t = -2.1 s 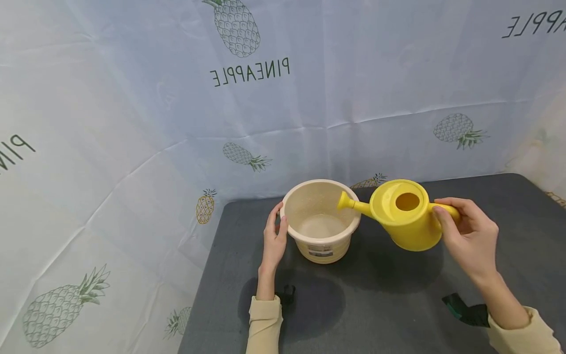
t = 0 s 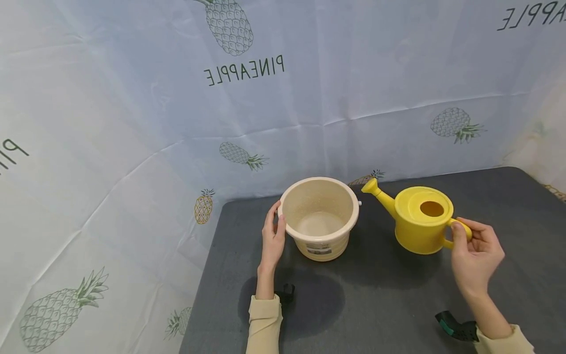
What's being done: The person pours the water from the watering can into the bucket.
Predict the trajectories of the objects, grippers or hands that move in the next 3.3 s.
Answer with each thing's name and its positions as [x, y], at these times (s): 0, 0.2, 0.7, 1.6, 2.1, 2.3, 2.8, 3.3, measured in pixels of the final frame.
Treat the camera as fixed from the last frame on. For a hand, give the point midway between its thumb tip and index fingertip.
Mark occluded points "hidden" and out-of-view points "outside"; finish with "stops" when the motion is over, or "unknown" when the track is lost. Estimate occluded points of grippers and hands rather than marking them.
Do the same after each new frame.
yellow watering can: [422, 220] [421, 222] [417, 223] [404, 226] stops
right hand: [462, 222] [460, 224] [451, 228] [431, 235] [428, 236] stops

